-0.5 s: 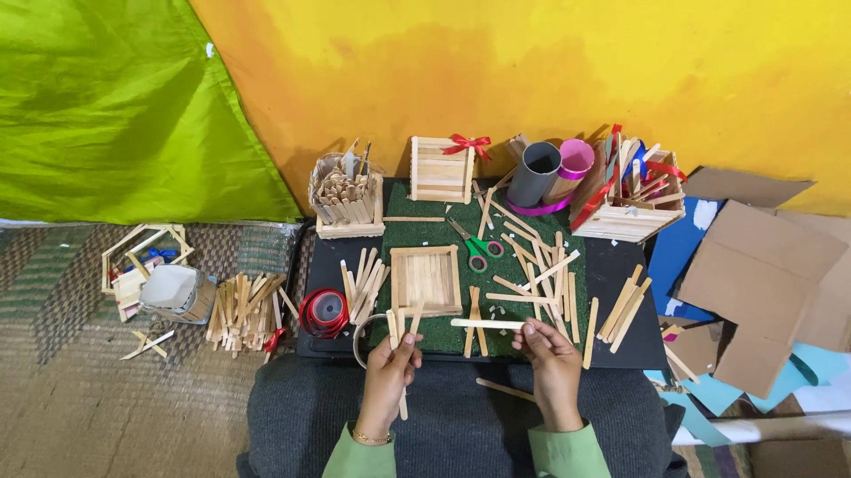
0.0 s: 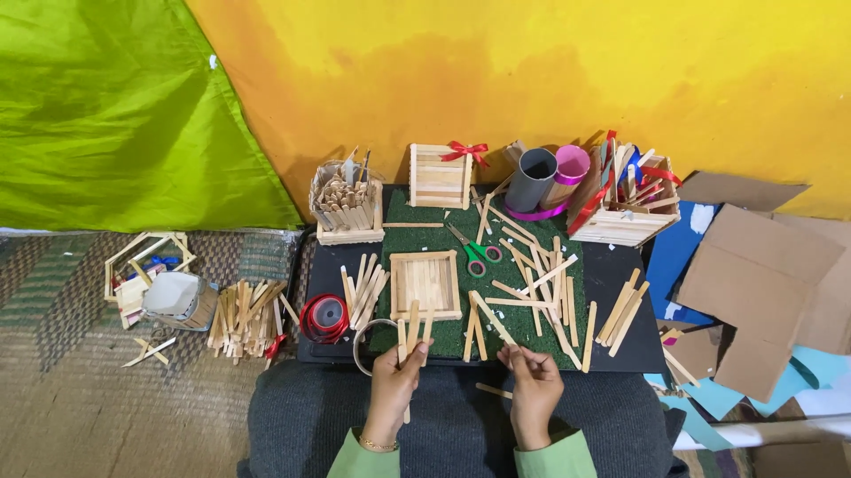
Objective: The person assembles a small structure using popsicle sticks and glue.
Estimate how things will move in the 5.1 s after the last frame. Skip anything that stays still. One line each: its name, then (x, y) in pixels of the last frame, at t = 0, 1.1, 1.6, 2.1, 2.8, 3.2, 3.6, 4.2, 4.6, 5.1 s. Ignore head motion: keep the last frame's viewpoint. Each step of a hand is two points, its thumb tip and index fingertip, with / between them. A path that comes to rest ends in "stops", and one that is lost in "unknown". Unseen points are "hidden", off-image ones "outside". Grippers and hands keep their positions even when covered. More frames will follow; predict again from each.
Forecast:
bunch of popsicle sticks: (411, 343) (433, 351) (435, 370) (410, 353) (445, 370) (432, 360) (390, 338) (402, 337) (451, 368) (452, 376)
wooden popsicle stick: hidden hidden (467, 389) (489, 321) (468, 328) stops
wooden popsicle stick: hidden hidden hidden hidden (475, 362) (456, 382) (507, 329) (487, 335) stops
wooden popsicle stick: hidden hidden hidden hidden hidden hidden hidden hidden (471, 364) (474, 382)
left hand: (424, 347)/(433, 343) (454, 368)/(452, 365) (440, 390)/(444, 390) (413, 349)/(417, 332) (461, 375)/(459, 379) (441, 360)/(444, 365) (395, 340)/(406, 344) (405, 343)/(416, 346) (455, 369)/(459, 383) (457, 378)/(460, 393)
right hand: (517, 352)/(517, 353) (502, 359)/(503, 348) (507, 391)/(502, 389) (520, 357)/(508, 356) (492, 374)/(490, 356) (486, 381)/(482, 369) (536, 358)/(529, 354) (497, 372)/(503, 373) (499, 371)/(503, 340) (497, 378)/(497, 353)

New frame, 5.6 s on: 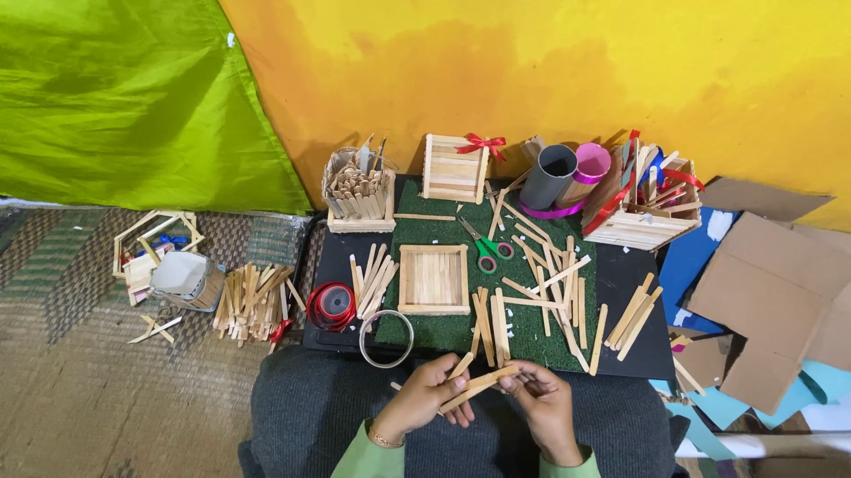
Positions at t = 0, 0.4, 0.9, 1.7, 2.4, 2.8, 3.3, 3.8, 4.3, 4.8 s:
bunch of popsicle sticks: (456, 372) (441, 372) (429, 358) (442, 364) (429, 364) (444, 363) (442, 355) (438, 346) (438, 348) (440, 370)
wooden popsicle stick: (479, 388) (495, 383) (501, 329) (490, 321) stops
wooden popsicle stick: hidden hidden (445, 335) (478, 356) (500, 322) stops
wooden popsicle stick: hidden hidden hidden hidden hidden (447, 360) (472, 359) (530, 372) (505, 420) (489, 421)
left hand: (464, 375)/(466, 383) (453, 363)/(465, 370) (432, 346)/(441, 346) (460, 361)/(458, 363) (426, 343)/(435, 351) (446, 350)/(448, 344) (438, 345)/(440, 341) (421, 338)/(425, 336) (434, 336)/(434, 332) (476, 380)/(467, 361)
right hand: (506, 383)/(506, 362) (523, 376)/(524, 351) (515, 370)/(515, 358) (496, 354)/(502, 327) (508, 353)/(507, 325) (503, 359)/(511, 333) (470, 384)/(468, 372) (504, 374)/(508, 368) (502, 401)/(499, 395) (488, 406)/(486, 400)

